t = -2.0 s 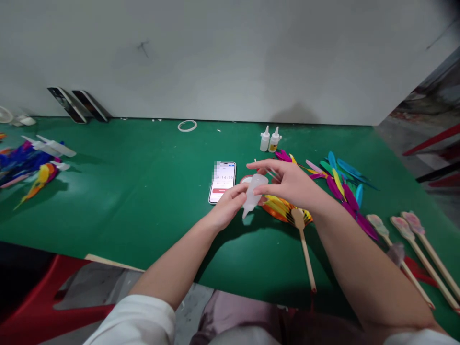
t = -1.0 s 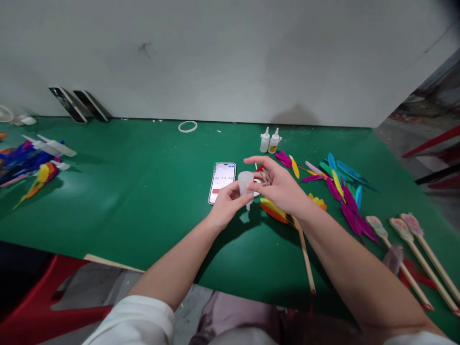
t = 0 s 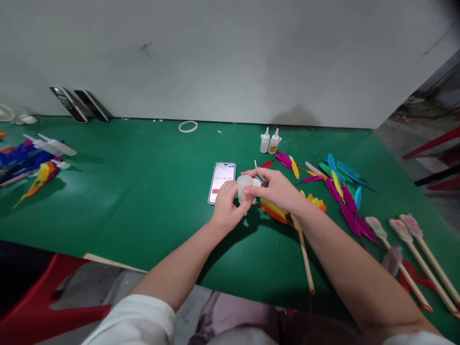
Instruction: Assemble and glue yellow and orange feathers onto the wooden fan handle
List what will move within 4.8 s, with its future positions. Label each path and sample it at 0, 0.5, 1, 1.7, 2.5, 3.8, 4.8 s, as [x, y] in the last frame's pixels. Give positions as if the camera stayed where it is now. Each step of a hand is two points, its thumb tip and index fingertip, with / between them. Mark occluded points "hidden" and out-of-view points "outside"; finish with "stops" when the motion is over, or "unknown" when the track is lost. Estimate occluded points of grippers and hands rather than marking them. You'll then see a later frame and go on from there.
translucent white glue bottle: [244, 189] [246, 193] [247, 195] [255, 201] [250, 203] [249, 205] [249, 192]
pink tweezers: [262, 179] [262, 180] [263, 189] [267, 194] [262, 200] [260, 204] hidden
left hand: [252, 194]/[252, 189] [249, 199]/[252, 194] [254, 203]/[252, 196] [259, 213]/[258, 209] [257, 213]/[256, 210] [258, 218]/[258, 213] [254, 198]/[253, 197]
right hand: [244, 191]/[243, 183] [244, 198]/[242, 188] [249, 208]/[237, 192] [255, 212]/[274, 204] [246, 215]/[266, 209] [244, 219]/[265, 215] [251, 182]/[271, 193]

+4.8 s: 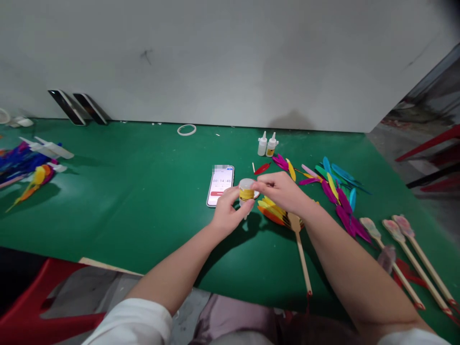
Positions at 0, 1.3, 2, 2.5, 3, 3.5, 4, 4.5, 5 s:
translucent white glue bottle: [247, 194] [248, 203] [244, 206] [246, 208] [247, 209] [248, 215] [242, 207] [246, 211] [242, 208]
pink tweezers: hidden hidden hidden hidden hidden hidden [257, 195] [269, 179] [269, 179]
left hand: [252, 199]/[251, 199] [254, 205]/[259, 212] [249, 202]/[253, 211] [251, 204]/[257, 214] [253, 205]/[257, 196] [256, 207]/[261, 196] [256, 210]/[254, 215] [263, 217]/[255, 217] [262, 216]/[262, 215]
right hand: [248, 184]/[268, 195] [239, 191]/[251, 200] [240, 187]/[255, 203] [240, 188]/[251, 204] [240, 200]/[239, 207] [239, 201]/[237, 208] [240, 205]/[238, 202] [252, 180]/[252, 186] [255, 181]/[248, 180]

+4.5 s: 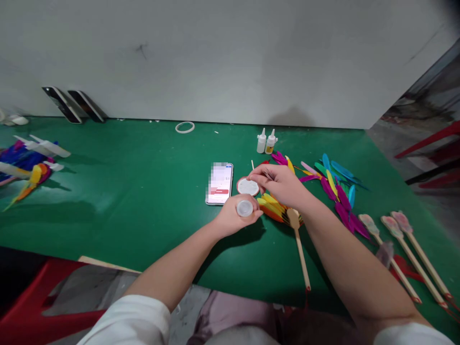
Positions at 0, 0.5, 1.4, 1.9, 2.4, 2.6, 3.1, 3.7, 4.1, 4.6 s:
translucent white glue bottle: [245, 208] [241, 206] [246, 207] [255, 206] [224, 185] [226, 187] [227, 188] [225, 179] [223, 180] [213, 161]
pink tweezers: [268, 176] [268, 176] [257, 202] [264, 202] [283, 161] [284, 161] [282, 164] [277, 162] [274, 161] [283, 160]
left hand: [262, 215]/[254, 214] [261, 213]/[261, 212] [262, 214]/[253, 213] [260, 221]/[261, 214] [224, 179]/[232, 174] [227, 180]/[234, 177] [221, 182]/[240, 173] [226, 176]/[231, 170] [220, 173]/[230, 173] [218, 157]/[217, 159]
right hand: [251, 177]/[250, 183] [254, 178]/[246, 178] [242, 218]/[265, 211] [252, 212]/[271, 211] [269, 161]/[280, 172] [274, 161]/[277, 168] [276, 165]/[270, 168] [273, 165]/[268, 162] [276, 163]/[266, 153] [276, 159]/[269, 148]

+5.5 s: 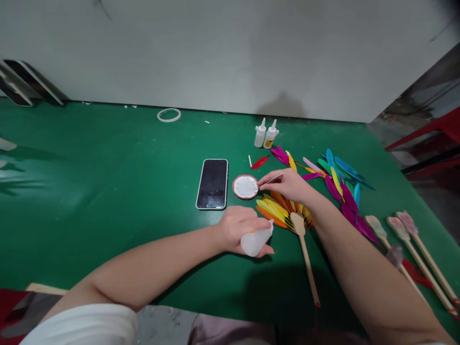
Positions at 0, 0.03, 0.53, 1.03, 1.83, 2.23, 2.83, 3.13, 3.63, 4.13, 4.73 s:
translucent white glue bottle: [256, 240] [256, 240] [256, 266] [205, 198] [247, 202] stops
pink tweezers: [269, 182] [269, 182] [251, 184] [259, 219] [307, 233] [285, 245] [284, 253] [282, 254] [278, 254] [289, 240] [277, 248]
round red-rimmed white disc: [246, 187] [246, 187] [245, 188] [253, 225] [255, 241] stops
left hand: [274, 257]/[270, 228] [274, 257]/[270, 228] [278, 297]/[274, 254] [220, 203]/[222, 179] [258, 207]/[251, 189] [259, 209]/[253, 194] [259, 207]/[253, 195] stops
right hand: [260, 187]/[257, 186] [260, 186]/[257, 186] [245, 203]/[243, 173] [254, 245]/[248, 202] [297, 216]/[283, 238] [272, 248]/[265, 240] [272, 256]/[265, 258] [267, 254]/[265, 259] [264, 265]/[257, 250] [270, 242]/[269, 236] [265, 253]/[262, 245]

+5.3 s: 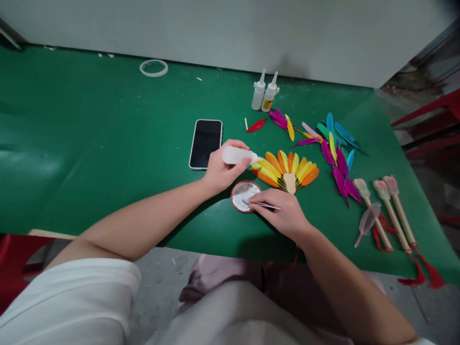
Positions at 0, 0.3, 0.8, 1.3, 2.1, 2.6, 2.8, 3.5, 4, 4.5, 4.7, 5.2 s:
translucent white glue bottle: [239, 156] [239, 155] [239, 155] [239, 155] [239, 155] [239, 155] [239, 155] [240, 157] [241, 156] [246, 137] [245, 134] [247, 143]
pink tweezers: [262, 204] [262, 205] [262, 205] [262, 205] [262, 205] [262, 205] [263, 205] [264, 204] [263, 205] [271, 201] [296, 202] [348, 205]
left hand: [251, 160]/[247, 151] [250, 159]/[246, 151] [249, 159]/[246, 150] [249, 158]/[246, 150] [249, 158]/[247, 150] [249, 157]/[247, 150] [249, 158]/[247, 150] [249, 159]/[247, 151] [251, 160]/[248, 151] [242, 162]/[255, 134] [239, 162]/[256, 134] [252, 161]/[253, 145]
right hand: [251, 206]/[248, 205] [251, 207]/[247, 205] [251, 207]/[247, 206] [251, 207]/[246, 206] [251, 206]/[247, 205] [251, 207]/[248, 205] [251, 206]/[248, 206] [252, 205]/[249, 205] [251, 205]/[248, 204] [255, 202]/[251, 198] [272, 197]/[265, 190] [322, 205]/[322, 196]

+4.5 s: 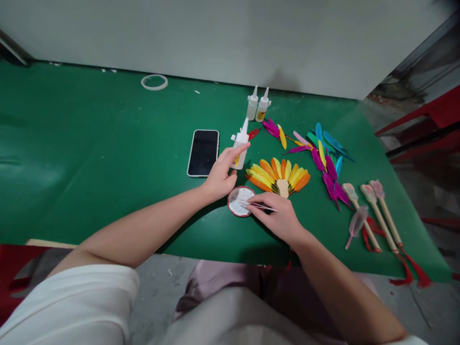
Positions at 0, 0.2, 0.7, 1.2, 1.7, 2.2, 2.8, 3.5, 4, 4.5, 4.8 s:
translucent white glue bottle: [240, 148] [240, 145] [241, 152] [241, 156] [247, 161] [261, 171] stops
pink tweezers: [261, 206] [281, 206] [334, 209] [360, 224] stops
yellow and orange feather fan with wooden handle: [282, 188] [282, 188] [282, 188] [282, 188] [340, 168] [331, 167] [327, 174] [332, 174] stops
left hand: [238, 170]/[249, 145] [235, 169]/[250, 144] [248, 168]/[248, 153] [250, 171]/[248, 153] [259, 151]/[253, 129] [333, 96]/[316, 89] [342, 125]/[323, 126] [330, 139]/[318, 136] [339, 140]/[328, 138] [336, 143]/[325, 146] [336, 146]/[323, 147]
right hand: [250, 207]/[247, 204] [266, 203]/[259, 196] [314, 209]/[314, 200] [287, 205]/[300, 213] [341, 182]/[326, 196] [335, 180]/[321, 196] [330, 167]/[319, 167] [334, 167]/[331, 174] [330, 168]/[327, 174] [331, 168]/[327, 178] [334, 168]/[323, 165]

